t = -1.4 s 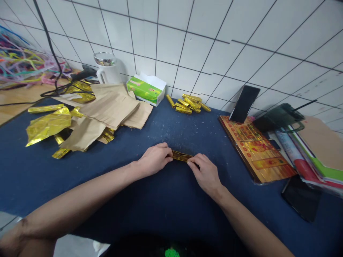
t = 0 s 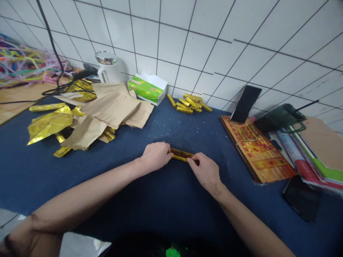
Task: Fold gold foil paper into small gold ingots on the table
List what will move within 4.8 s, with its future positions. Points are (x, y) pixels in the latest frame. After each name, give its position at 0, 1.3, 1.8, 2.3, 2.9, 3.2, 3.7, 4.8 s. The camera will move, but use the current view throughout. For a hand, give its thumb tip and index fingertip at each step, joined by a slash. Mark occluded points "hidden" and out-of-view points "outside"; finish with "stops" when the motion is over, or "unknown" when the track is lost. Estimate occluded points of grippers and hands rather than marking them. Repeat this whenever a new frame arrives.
folded gold foil paper: (181, 155) (180, 155) (180, 156) (180, 155) (180, 157) (184, 159) (185, 162) (185, 155)
left hand: (171, 154)/(167, 156) (181, 174)/(184, 161) (183, 181)/(181, 162) (182, 180)/(181, 164) (179, 181)/(180, 162) (176, 172)/(180, 159) (179, 162)/(180, 156) (179, 158)/(178, 158)
right hand: (190, 158)/(192, 164) (190, 159)/(190, 163) (190, 159)/(190, 162) (184, 174)/(178, 164) (188, 175)/(183, 167) (181, 186)/(178, 175) (166, 200)/(164, 179) (192, 158)/(189, 159)

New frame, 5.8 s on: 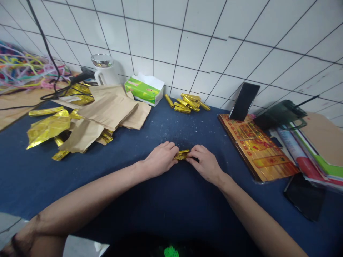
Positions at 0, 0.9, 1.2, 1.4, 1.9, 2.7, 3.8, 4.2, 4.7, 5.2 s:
folded gold foil paper: (182, 155) (181, 155) (180, 155) (180, 155) (180, 155) (179, 154) (181, 152) (178, 153) stops
left hand: (177, 159)/(176, 157) (176, 157)/(176, 157) (174, 155)/(176, 154) (175, 153)/(176, 152) (173, 153)/(176, 154) (174, 156)/(174, 151) (175, 161)/(178, 159) (172, 164)/(180, 157) (171, 160)/(171, 156) (171, 155)/(169, 158)
right hand: (188, 158)/(188, 160) (186, 156)/(189, 159) (186, 155)/(188, 155) (186, 156)/(187, 153) (185, 155)/(187, 152) (185, 153)/(187, 151) (189, 151)/(188, 150) (180, 174)/(179, 153) (179, 173)/(179, 152) (179, 173)/(177, 155)

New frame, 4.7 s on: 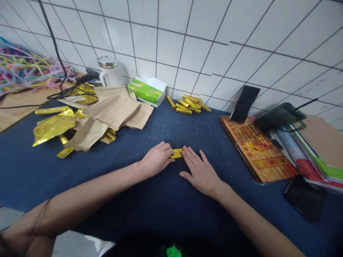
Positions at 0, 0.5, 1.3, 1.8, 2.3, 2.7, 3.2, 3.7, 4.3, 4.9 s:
folded gold foil paper: (177, 153) (178, 153) (178, 153) (179, 151) (178, 150) (178, 151) (176, 145) (180, 138) (179, 138) (178, 141)
left hand: (173, 159)/(173, 156) (173, 154)/(171, 158) (173, 160)/(172, 161) (174, 152)/(172, 156) (171, 149)/(171, 152) (173, 153)/(172, 150) (172, 144)/(172, 144) (181, 136)/(180, 131) (186, 144)/(182, 144) (182, 135)/(177, 136)
right hand: (181, 173)/(181, 152) (181, 172)/(179, 155) (181, 172)/(180, 155) (187, 154)/(183, 154) (185, 148)/(185, 151) (184, 148)/(184, 149) (181, 150)/(186, 153) (181, 146)/(184, 157) stops

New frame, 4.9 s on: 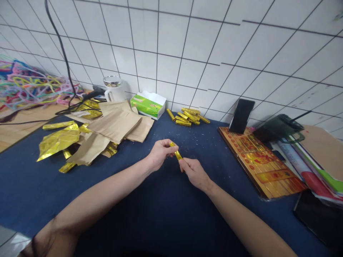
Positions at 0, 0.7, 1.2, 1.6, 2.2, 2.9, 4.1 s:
folded gold foil paper: (177, 154) (185, 153) (186, 157) (186, 159) (184, 161) (186, 158) (187, 160)
left hand: (181, 148)/(176, 150) (181, 153)/(175, 155) (184, 157)/(182, 164) (184, 159)/(183, 166) (185, 163)/(183, 169) (185, 158)/(182, 167) (185, 160)/(183, 169)
right hand: (180, 160)/(184, 172) (193, 149)/(196, 162) (191, 150)/(195, 162) (190, 153)/(193, 164) (186, 157)/(193, 167) (190, 152)/(193, 163) (189, 152)/(191, 167)

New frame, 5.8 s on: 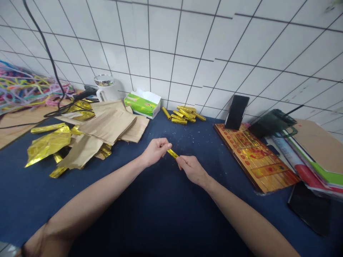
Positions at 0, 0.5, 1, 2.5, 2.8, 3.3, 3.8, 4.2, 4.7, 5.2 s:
folded gold foil paper: (174, 154) (172, 153) (175, 155) (175, 161) (179, 170) (174, 157) (172, 152) stops
left hand: (174, 144)/(166, 151) (181, 154)/(172, 157) (175, 145)/(169, 155) (171, 154)/(174, 151) (178, 159)/(179, 158) (174, 148)/(166, 155) (169, 138)/(162, 147) (172, 141)/(163, 153) (184, 154)/(173, 162) (171, 139)/(161, 153)

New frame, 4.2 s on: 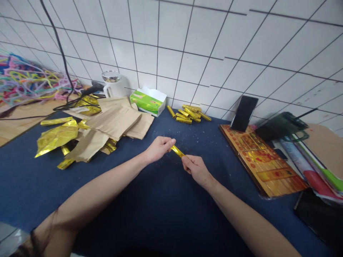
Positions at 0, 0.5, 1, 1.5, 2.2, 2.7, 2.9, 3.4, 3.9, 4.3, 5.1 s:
folded gold foil paper: (178, 151) (175, 151) (177, 152) (178, 152) (178, 151) (189, 155) (190, 153) (190, 157) (184, 160) (186, 157) (186, 154)
left hand: (178, 140)/(168, 151) (189, 152)/(177, 160) (177, 137)/(166, 151) (177, 139)/(167, 151) (179, 140)/(168, 152) (188, 158)/(179, 167) (190, 161)/(183, 170) (191, 163)/(183, 172) (191, 159)/(186, 165) (189, 156)/(184, 164) (186, 156)/(180, 162)
right hand: (182, 156)/(186, 170) (181, 158)/(185, 173) (182, 158)/(186, 172) (182, 155)/(186, 170) (183, 156)/(188, 172) (195, 144)/(199, 157) (198, 143)/(198, 157) (192, 146)/(195, 158) (187, 150)/(189, 162) (188, 151)/(191, 162) (190, 148)/(190, 161)

